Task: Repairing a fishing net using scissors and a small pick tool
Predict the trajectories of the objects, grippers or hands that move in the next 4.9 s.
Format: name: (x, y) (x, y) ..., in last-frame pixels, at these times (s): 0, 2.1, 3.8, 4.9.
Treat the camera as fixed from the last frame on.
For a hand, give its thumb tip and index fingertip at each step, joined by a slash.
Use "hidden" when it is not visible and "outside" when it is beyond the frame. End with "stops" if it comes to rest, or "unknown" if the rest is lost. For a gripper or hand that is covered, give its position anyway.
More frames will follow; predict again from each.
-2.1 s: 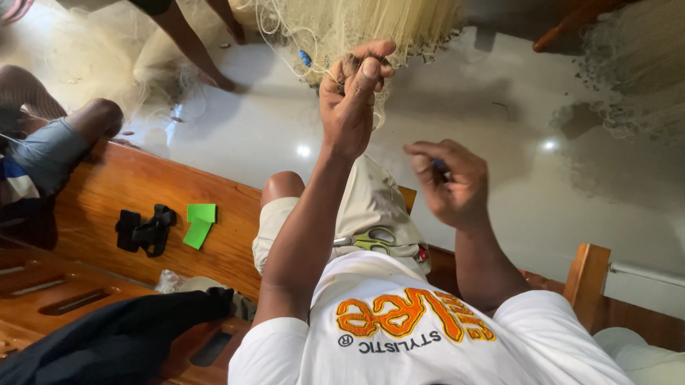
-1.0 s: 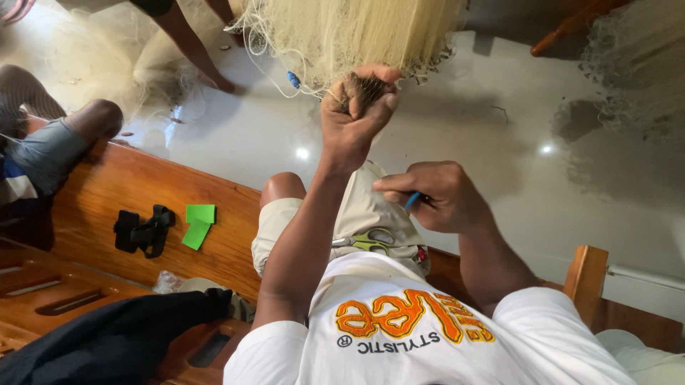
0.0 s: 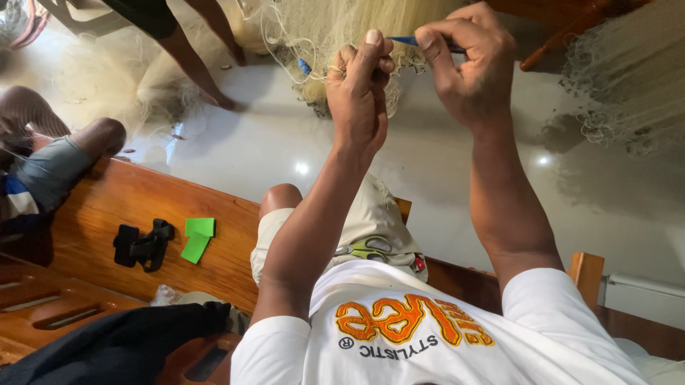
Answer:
blue netting needle: (415, 42) hidden (386, 61) (605, 225)
cream nylon fishing net: (353, 27) (353, 29) (336, 53) (339, 42)
left hand: (372, 37)/(356, 72) (381, 47)/(360, 75) (339, 89)/(343, 88) (356, 64)/(340, 61)
right hand: (423, 30)/(421, 35) outside (382, 56)/(394, 55) (573, 233)/(527, 218)

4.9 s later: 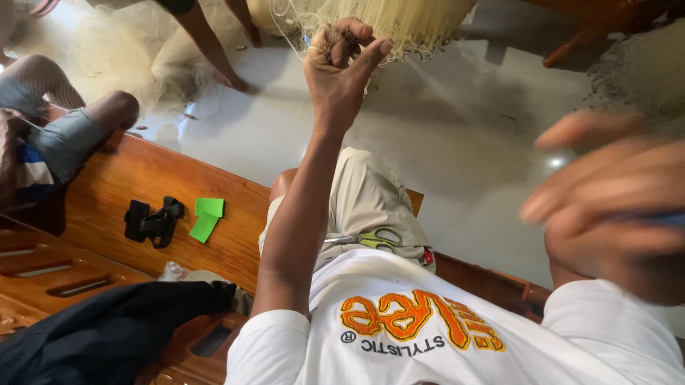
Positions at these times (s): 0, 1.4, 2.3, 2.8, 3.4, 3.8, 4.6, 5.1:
blue netting needle: (655, 219) (502, 20) hidden hidden (408, 70) (401, 57) (539, 96) (449, 88)
cream nylon fishing net: (369, 16) (365, 38) (369, 40) (364, 42) (357, 40) (356, 39) (393, 31) (401, 25)
left hand: (385, 40)/(368, 37) (374, 74)/(340, 91) (374, 59)/(337, 81) (386, 67)/(360, 88) (363, 66)/(345, 92) (362, 62)/(347, 90) (387, 65)/(397, 80) (408, 66)/(373, 87)
right hand: (619, 225)/(565, 209) (485, 35)/(488, 50) unknown

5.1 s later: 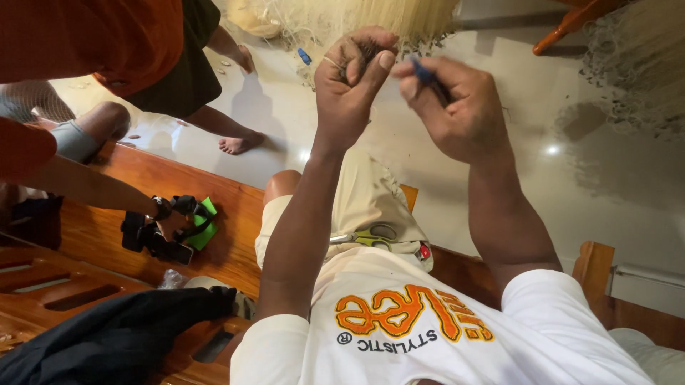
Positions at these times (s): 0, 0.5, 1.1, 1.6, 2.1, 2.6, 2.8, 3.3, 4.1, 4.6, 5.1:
blue netting needle: (426, 77) (416, 133) (561, 58) (404, 55) (419, 34) (416, 38) (424, 24) (621, 36) (408, 71) (390, 45) (402, 29)
cream nylon fishing net: (375, 16) (377, 18) (375, 21) (375, 19) (372, 17) (376, 13) (381, 12) (374, 14) (361, 10) stops
left hand: (384, 57)/(352, 80) (385, 58)/(355, 82) (375, 60)/(343, 86) (373, 65)/(347, 88) (383, 63)/(365, 91) (383, 60)/(362, 91) (391, 63)/(369, 91) (370, 59)/(346, 86) (387, 66)/(342, 74) (399, 73)/(371, 50) (366, 47)/(386, 56)
right hand: (404, 82)/(395, 77) (402, 134)/(387, 120) (518, 54)/(495, 55) (417, 59)/(403, 58) (430, 43)/(417, 52) (429, 47)/(414, 56) (434, 41)/(431, 24) (624, 33)/(637, 21) (420, 73)/(399, 78) (398, 43)/(400, 51) (412, 50)/(401, 19)

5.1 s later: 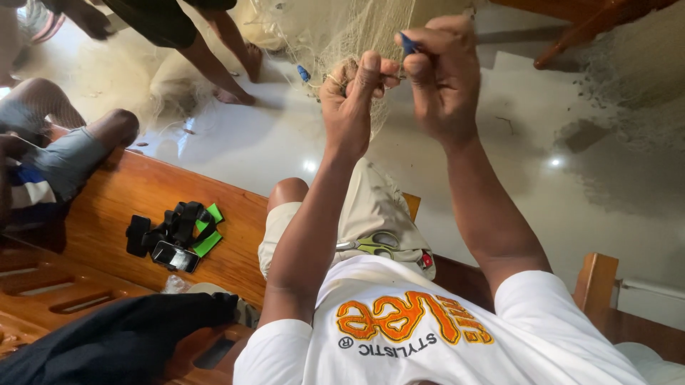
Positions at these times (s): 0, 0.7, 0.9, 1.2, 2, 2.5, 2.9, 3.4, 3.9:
blue netting needle: (409, 45) (413, 160) (391, 168) (406, 179) (408, 79) (399, 42) (384, 24) (407, 98) (426, 157)
cream nylon fishing net: (364, 27) (367, 40) (365, 40) (363, 42) (356, 32) (355, 17) (345, 10) (368, 14) (368, 25)
left hand: (373, 61)/(392, 69) (375, 83)/(367, 93) (375, 88)/(347, 117) (370, 90)/(372, 89) (344, 61)/(346, 74) (352, 39)/(342, 77) (375, 30)/(372, 55) (378, 50)/(339, 67) (381, 57)/(357, 74)
right hand: (418, 64)/(408, 35) (401, 159)/(392, 150) (386, 169)/(374, 158) (388, 176)/(378, 168) (424, 79)/(414, 55) (405, 30)/(407, 38) (390, 28)/(384, 0) outside/(572, 5) (409, 155)/(398, 149)

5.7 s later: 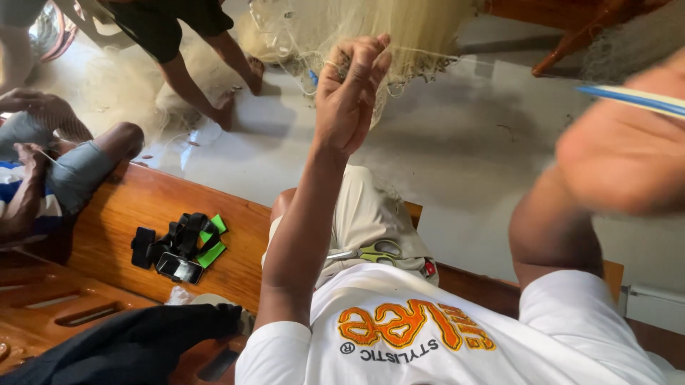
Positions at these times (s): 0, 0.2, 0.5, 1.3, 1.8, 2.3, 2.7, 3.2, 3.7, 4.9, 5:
blue netting needle: (637, 99) (591, 95) (526, 88) (367, 71) (363, 75) (465, 25) (443, 75) (454, 112) (381, 205) (393, 75) (394, 73)
cream nylon fishing net: (369, 24) (372, 26) (366, 28) (333, 41) (329, 43) (353, 50) (361, 52) (364, 59) (355, 67) (351, 45) (352, 44)
left hand: (365, 56)/(367, 60) (351, 54)/(361, 65) (382, 67)/(347, 72) (329, 65)/(349, 80) (331, 70)/(344, 83) (360, 90)/(338, 95) (367, 85)/(342, 92) (373, 91)/(347, 100) (372, 110)/(344, 118) (340, 65)/(355, 88) (341, 63)/(356, 86)
right hand: outside/(681, 130) (674, 215)/outside (474, 245)/(466, 242) (379, 61)/(370, 64) (375, 65)/(367, 63) (468, 37)/(450, 50) (407, 84)/(405, 92) (408, 106)/(398, 112) (365, 204)/(354, 200) (395, 63)/(406, 70) (396, 61)/(408, 67)

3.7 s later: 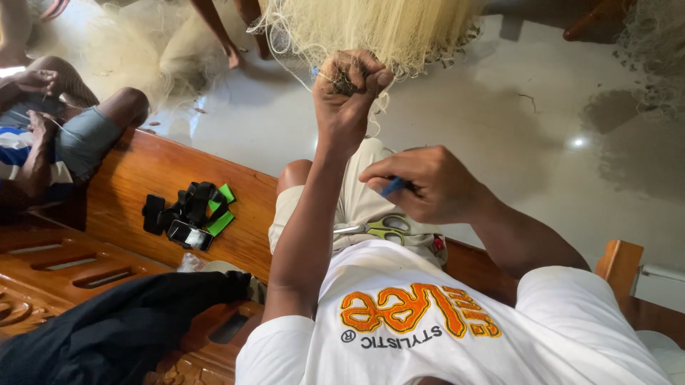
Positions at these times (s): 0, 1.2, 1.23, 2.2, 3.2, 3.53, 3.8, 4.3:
blue netting needle: (393, 186) (414, 37) (415, 35) outside (460, 144) (425, 73) (412, 44) (426, 17)
cream nylon fishing net: (369, 27) outside outside outside (375, 11) (370, 8) outside outside
left hand: (387, 78)/(356, 88) (353, 24)/(369, 52) (354, 22)/(371, 49) (384, 10)/(398, 27) (385, 50)/(358, 71) (370, 41)/(372, 57) (367, 24)/(363, 54) (404, 1)/(405, 30)
right hand: (375, 184)/(364, 179) (417, 22)/(429, 30) (418, 19)/(431, 27) (585, 15)/outside (422, 142)/(410, 134) (440, 93)/(417, 73) (420, 41)/(422, 43) (441, 26)/outside

